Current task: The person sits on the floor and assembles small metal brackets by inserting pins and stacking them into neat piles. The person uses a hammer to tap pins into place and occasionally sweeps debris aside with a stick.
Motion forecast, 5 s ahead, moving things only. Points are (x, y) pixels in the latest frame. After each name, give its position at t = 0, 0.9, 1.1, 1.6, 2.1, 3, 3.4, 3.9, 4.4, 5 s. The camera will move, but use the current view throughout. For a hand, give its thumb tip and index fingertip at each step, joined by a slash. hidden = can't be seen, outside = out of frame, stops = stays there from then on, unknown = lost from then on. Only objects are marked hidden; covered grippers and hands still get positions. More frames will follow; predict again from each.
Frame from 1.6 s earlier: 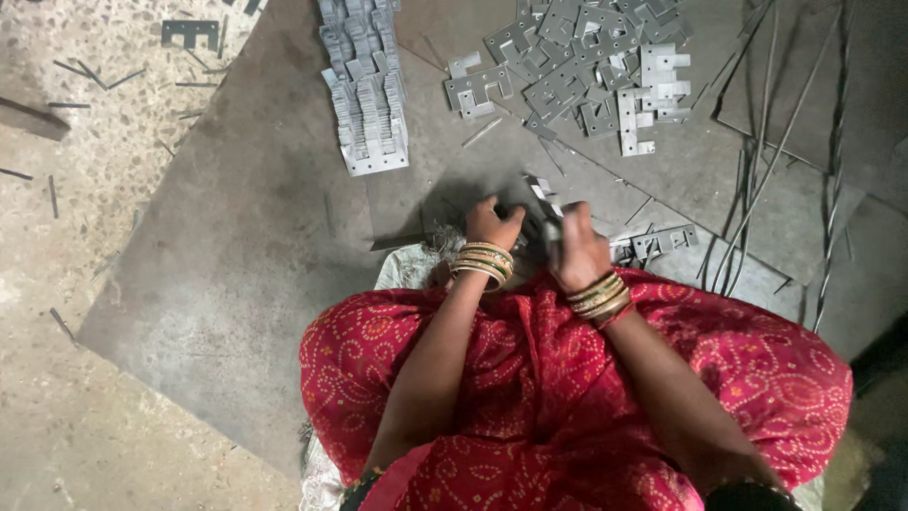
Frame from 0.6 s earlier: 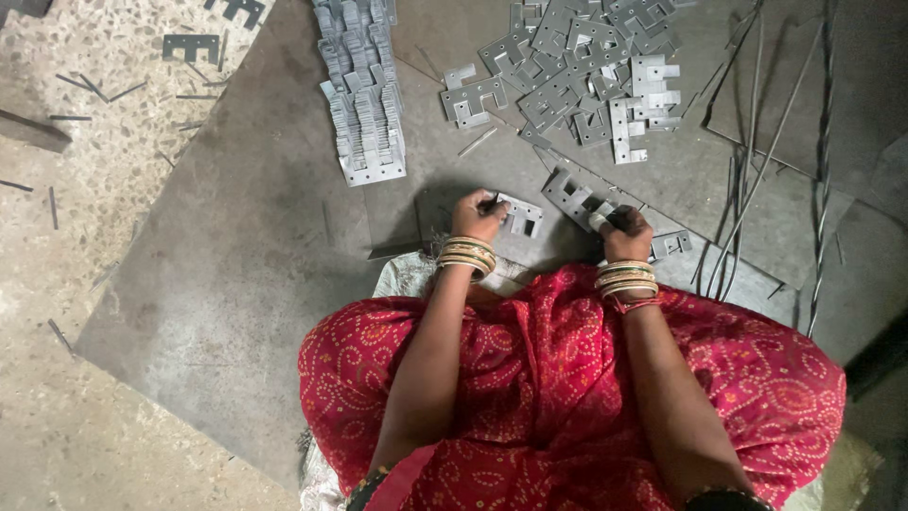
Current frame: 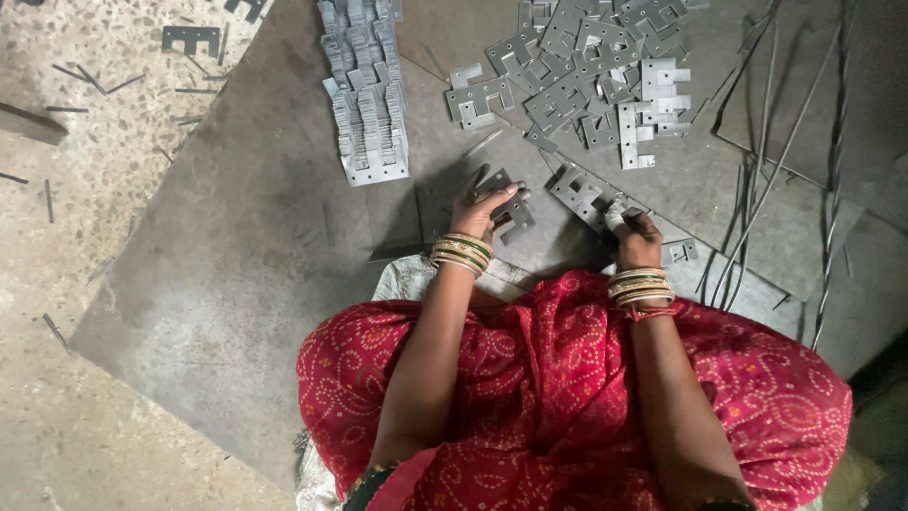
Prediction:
stack of E-shaped metal plates: (505, 206) (505, 187) (505, 174) (503, 171) (510, 184) (521, 175) (526, 170) (521, 176) (514, 167) (510, 171)
shiny E-shaped metal plate: (634, 135) (634, 135) (634, 135) (612, 189) hidden hidden hidden hidden hidden hidden
grey E-shaped metal plate: hidden hidden hidden hidden (582, 157) (584, 185) (528, 168) hidden hidden hidden
grey E-shaped metal plate: hidden hidden hidden hidden hidden hidden hidden (605, 130) (584, 142) (511, 174)
left hand: (508, 190)/(490, 170) (502, 180)/(483, 167) (506, 175)/(491, 163) (500, 160)/(484, 144) (501, 151)/(510, 156) (501, 149)/(515, 150) (489, 144)/(526, 152) (491, 145)/(534, 155) (484, 141)/(526, 146) (475, 142)/(523, 145)
right hand: (613, 217)/(618, 210) (636, 72)/(663, 39) (624, 69)/(661, 36) (616, 141)/(634, 119) (597, 165)/(600, 155) (596, 188)/(600, 169) (607, 167)/(610, 132) (612, 158)/(625, 109) (607, 145)/(603, 136) (609, 143)/(612, 118)

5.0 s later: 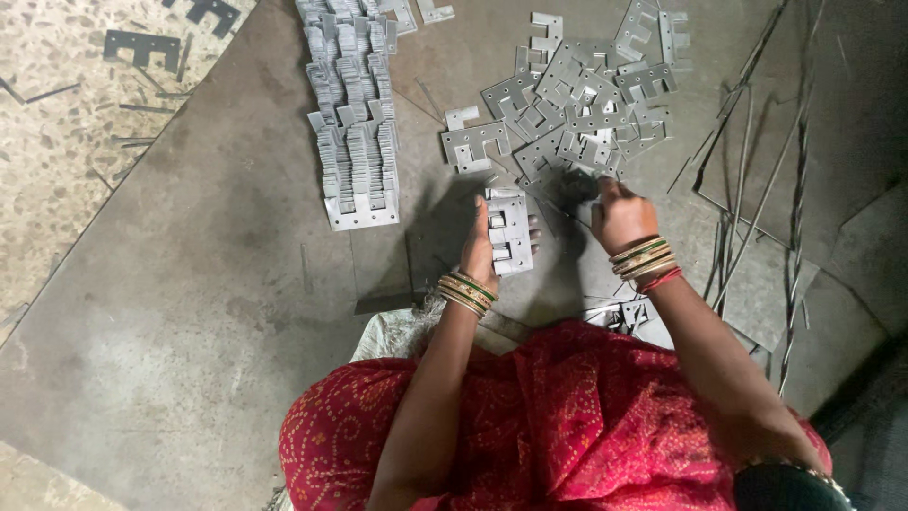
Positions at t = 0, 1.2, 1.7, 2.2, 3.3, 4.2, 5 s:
grey E-shaped metal plate: hidden hidden hidden (612, 155) outside hidden hidden
left hand: (475, 199)/(521, 205) (475, 201)/(523, 208) (473, 204)/(517, 205) (470, 203)/(514, 209) (478, 207)/(476, 204) (469, 196)/(508, 197) (470, 196)/(516, 200)
right hand: (600, 209)/(603, 185) (591, 189)/(597, 173) (602, 155)/(598, 124) (630, 167)/(636, 149) outside (597, 231)/(579, 192) (578, 181)/(574, 140)

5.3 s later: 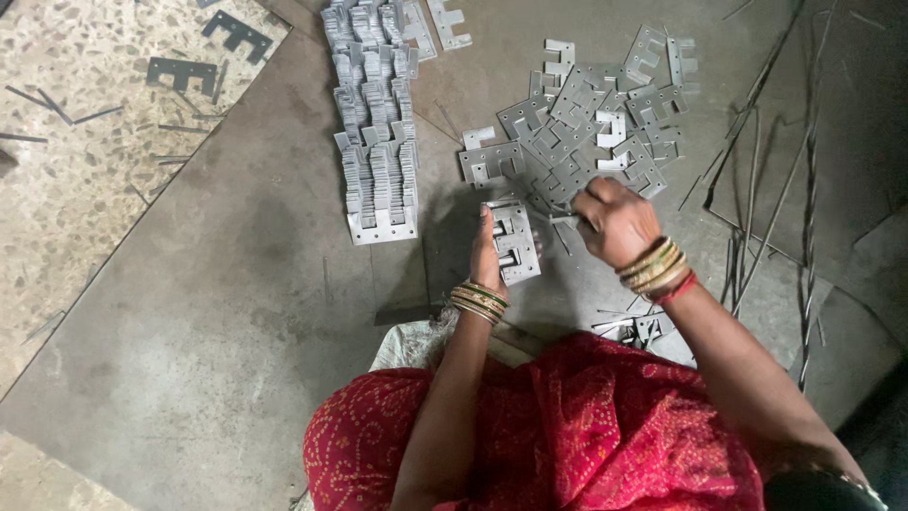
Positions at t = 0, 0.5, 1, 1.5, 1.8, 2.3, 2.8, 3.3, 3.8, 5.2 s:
grey E-shaped metal plate: hidden hidden hidden (559, 217) (564, 224) (504, 250) hidden hidden hidden hidden
light grey E-shaped metal plate: (682, 64) (682, 64) (682, 64) (682, 64) (682, 64) (682, 64) (682, 64) (682, 64) (664, 81) (624, 188)
left hand: (481, 208)/(517, 214) (475, 210)/(524, 221) (480, 207)/(530, 218) (458, 210)/(524, 211) (459, 209)/(515, 209) (462, 210)/(516, 214) (492, 217)/(504, 215) (495, 212)/(507, 213) (496, 213)/(505, 213) (482, 210)/(520, 219)
right hand: (586, 226)/(580, 207) (605, 224)/(604, 188) (576, 228)/(572, 202) (576, 226)/(563, 193) (587, 217)/(580, 204) (581, 230)/(579, 201) (630, 171)/(647, 139) (659, 123)/(669, 86) (650, 152)/(648, 116) (586, 218)/(605, 211)

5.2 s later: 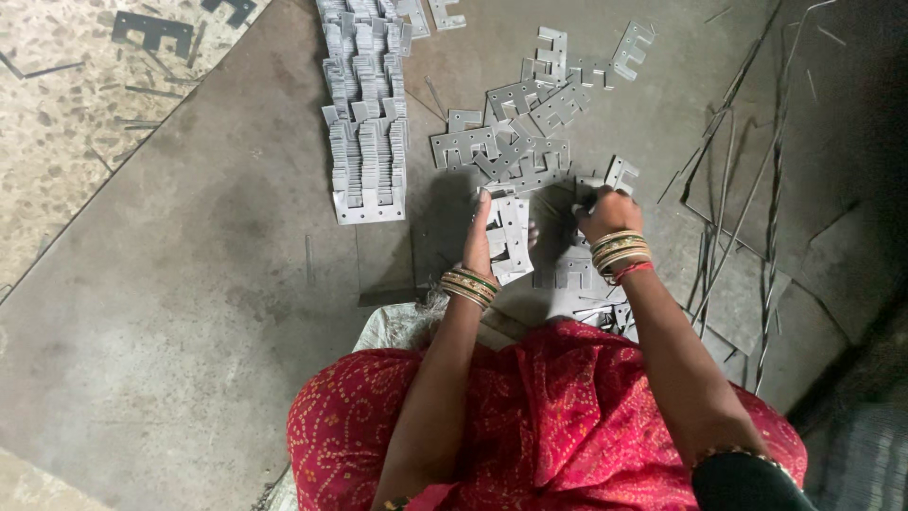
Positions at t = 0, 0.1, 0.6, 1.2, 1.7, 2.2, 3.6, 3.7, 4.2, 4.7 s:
grey E-shaped metal plate: (563, 271) (563, 271) (563, 271) (553, 238) (514, 237) hidden hidden hidden hidden hidden
light grey E-shaped metal plate: (619, 179) (619, 179) (619, 179) (619, 179) (619, 179) (619, 179) (547, 219) (519, 234) hidden hidden
left hand: (481, 194)/(517, 206) (472, 195)/(518, 207) (489, 194)/(519, 204) (494, 199)/(505, 203) (496, 199)/(506, 199) (506, 200)/(519, 202) (500, 201)/(504, 201) (498, 202)/(506, 200) (478, 199)/(484, 191) (490, 200)/(498, 198)
right hand: (576, 210)/(594, 204) (577, 212)/(595, 206) (575, 253)/(572, 227) (594, 245)/(593, 225) (602, 240)/(605, 217) (587, 258)/(593, 217) (599, 214)/(591, 186) (579, 199)/(580, 171) (577, 226)/(583, 195) (605, 219)/(605, 202)

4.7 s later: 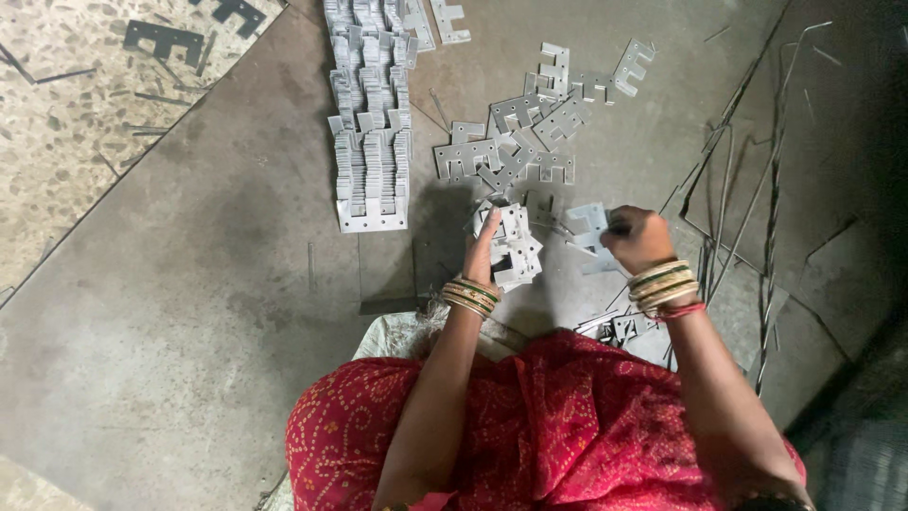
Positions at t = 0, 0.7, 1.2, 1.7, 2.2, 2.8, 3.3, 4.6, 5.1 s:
stack of E-shaped metal plates: (509, 244) (503, 245) (506, 239) (489, 237) (488, 235) (484, 233) (489, 233) (498, 241) (497, 238)
grey E-shaped metal plate: (592, 237) (506, 245) hidden hidden hidden hidden hidden hidden hidden
grey E-shaped metal plate: (467, 158) (467, 158) (467, 158) (482, 170) hidden hidden hidden hidden hidden
left hand: (491, 214)/(499, 213) (479, 213)/(493, 210) (500, 220)/(494, 208) (488, 220)/(478, 209) (456, 207)/(477, 203) (454, 206)/(479, 204) (471, 210)/(485, 205) (495, 216)/(505, 212) (483, 213)/(497, 210)
right hand: (604, 236)/(604, 220) (563, 267)/(561, 239) (549, 202)/(550, 176) (499, 189)/(498, 151) (542, 211)/(520, 180) (545, 219)/(527, 196) (566, 201)/(562, 178) (599, 241)/(601, 214) (538, 188)/(550, 160)

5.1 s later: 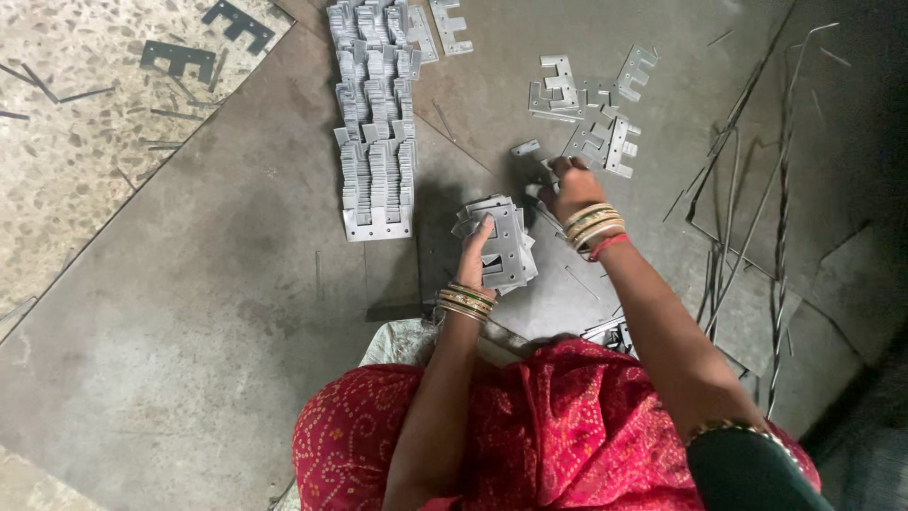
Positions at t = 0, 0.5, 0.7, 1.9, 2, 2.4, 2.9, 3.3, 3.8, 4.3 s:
stack of E-shaped metal plates: (501, 244) (495, 241) (492, 240) (491, 240) (493, 239) (487, 240) (481, 241) (460, 233) (463, 238) (496, 259)
light grey E-shaped metal plate: (536, 170) (577, 261) (613, 304) (552, 237) (560, 238) (541, 226) (532, 249) (506, 213) (576, 322) (505, 260)
left hand: (487, 220)/(501, 217) (478, 216)/(485, 211) (474, 216)/(486, 211) (473, 216)/(485, 210) (473, 216)/(482, 210) (465, 217)/(482, 213) (459, 216)/(475, 211) (428, 216)/(451, 203) (436, 219)/(452, 207) (496, 242)/(496, 230)
right hand: (542, 194)/(553, 166) (581, 283)/(570, 251) (622, 307)/(616, 281) (575, 262)/(574, 242) (578, 260)/(578, 238) (553, 238)/(548, 219) (548, 253)/(543, 236) (516, 219)/(508, 205) (592, 324)/(568, 311) (554, 274)/(545, 243)

